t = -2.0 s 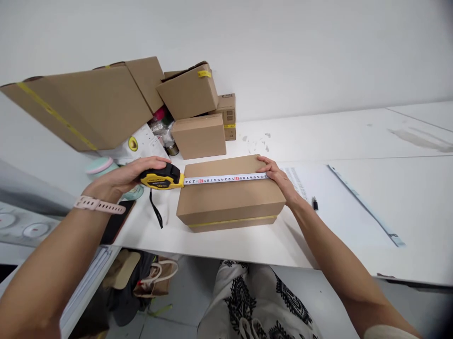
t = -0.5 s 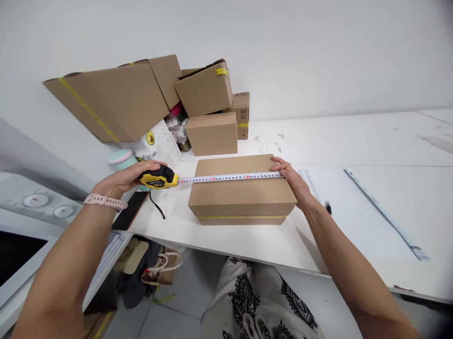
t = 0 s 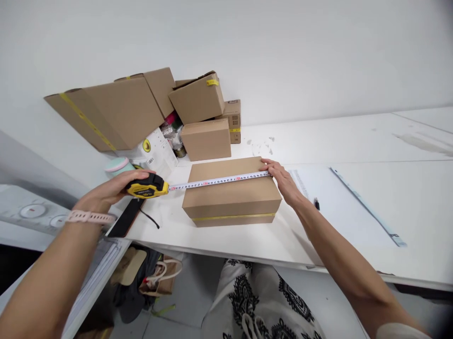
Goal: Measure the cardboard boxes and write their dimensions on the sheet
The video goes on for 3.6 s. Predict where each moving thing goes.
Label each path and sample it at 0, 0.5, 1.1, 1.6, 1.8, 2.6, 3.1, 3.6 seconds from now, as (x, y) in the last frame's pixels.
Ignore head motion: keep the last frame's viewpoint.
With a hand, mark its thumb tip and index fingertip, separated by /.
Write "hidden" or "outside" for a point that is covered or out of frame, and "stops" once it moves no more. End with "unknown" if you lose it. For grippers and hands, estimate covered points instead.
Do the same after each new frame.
yellow and black tape measure: (147, 186) (190, 288) (317, 316) (311, 326) (292, 324) (221, 264) (198, 244) (154, 212)
plain cardboard box with yellow tape stripe: (231, 191) (231, 191) (231, 191) (231, 191) (231, 191) (231, 191) (217, 190) (231, 181)
left hand: (153, 172)/(156, 174) (192, 274)/(208, 278) (311, 301)/(321, 285) (304, 313)/(309, 276) (290, 314)/(301, 276) unknown
right hand: (269, 167)/(261, 172) (255, 137)/(252, 149) (241, 155)/(251, 161) (241, 156)/(254, 161) (241, 155)/(254, 161) (276, 131)/(260, 144) (272, 197)/(257, 196) (263, 216)/(260, 212)

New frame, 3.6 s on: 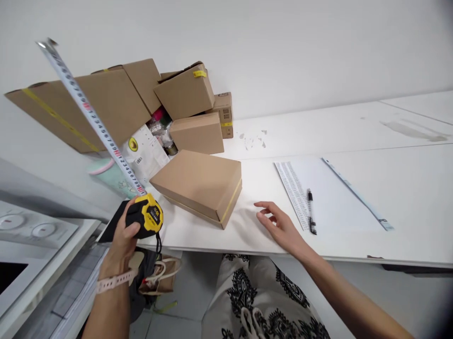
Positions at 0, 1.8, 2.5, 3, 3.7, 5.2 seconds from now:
yellow and black tape measure: (144, 216) (283, 283) (289, 290) (276, 269) (171, 212) (211, 153)
plain cardboard box with yellow tape stripe: (200, 186) (200, 186) (200, 186) (200, 186) (223, 178) (226, 166)
pen with black cap: (311, 211) (311, 211) (311, 211) (311, 211) (311, 211) (354, 207)
left hand: (141, 223)/(141, 200) (286, 288)/(297, 269) (292, 302)/(301, 267) (292, 291)/(276, 235) (166, 215)/(173, 196) (327, 255)/(323, 230)
right hand: (257, 211)/(254, 207) (242, 139)/(242, 142) (241, 143)/(246, 144) (264, 148)/(252, 159) (270, 206)/(266, 187) (339, 194)/(328, 192)

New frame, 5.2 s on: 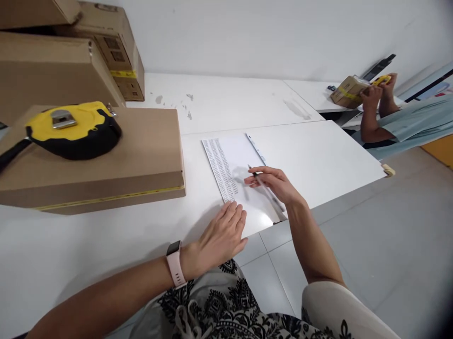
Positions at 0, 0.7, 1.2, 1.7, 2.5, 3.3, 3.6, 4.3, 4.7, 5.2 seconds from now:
pen with black cap: (268, 189) (270, 182) (271, 178) (269, 183) stops
right hand: (257, 177)/(248, 173) (238, 183)/(243, 190) (242, 182)/(248, 189) (241, 189)/(249, 194) (239, 191)/(248, 194) (240, 190)/(248, 194) stops

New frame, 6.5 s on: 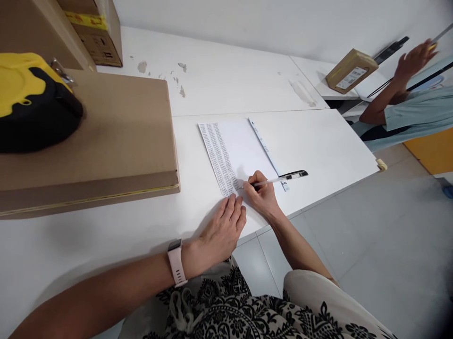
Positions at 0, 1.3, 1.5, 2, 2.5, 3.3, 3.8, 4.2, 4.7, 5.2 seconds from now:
yellow and black tape measure: (35, 102) (35, 102) (40, 101) (3, 107) (12, 223) outside hidden hidden hidden hidden
plain cardboard box with yellow tape stripe: (90, 141) (90, 141) (90, 141) (90, 141) (130, 184) (101, 205) stops
pen with black cap: (276, 179) (230, 202) stops
right hand: (244, 183)/(252, 188) (249, 172)/(245, 159) (247, 171)/(241, 162) (246, 171)/(240, 164) (214, 211)/(194, 193) (223, 57)/(236, 95) (175, 124)/(192, 145) (165, 130)/(184, 149) (161, 139)/(155, 132) (161, 140)/(157, 137)

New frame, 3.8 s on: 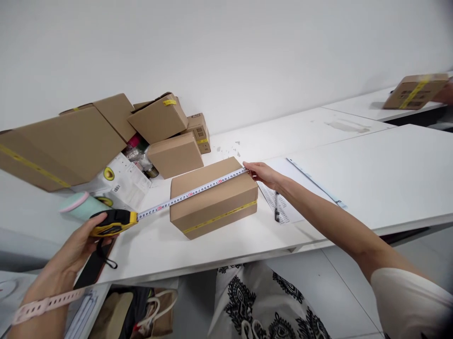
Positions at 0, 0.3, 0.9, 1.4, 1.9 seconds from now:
right hand: (239, 162)/(247, 172) (236, 166)/(244, 176) (235, 169)/(232, 168) (234, 170)/(232, 170) (241, 162)/(235, 164)

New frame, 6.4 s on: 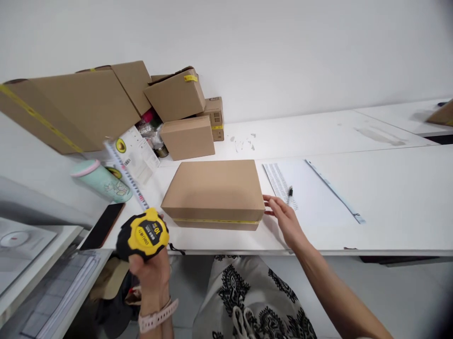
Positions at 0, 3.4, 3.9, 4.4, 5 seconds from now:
yellow and black tape measure: (144, 236) hidden (168, 172) (188, 169) (194, 169)
plain cardboard box with yellow tape stripe: (215, 194) (202, 193) (201, 180) stops
pen with black cap: (289, 196) (289, 196) (289, 196) (292, 204) (352, 211)
right hand: (270, 195)/(261, 195) (248, 195)/(250, 169) (246, 163)/(242, 168) (285, 189)/(285, 189) (309, 192)/(304, 204)

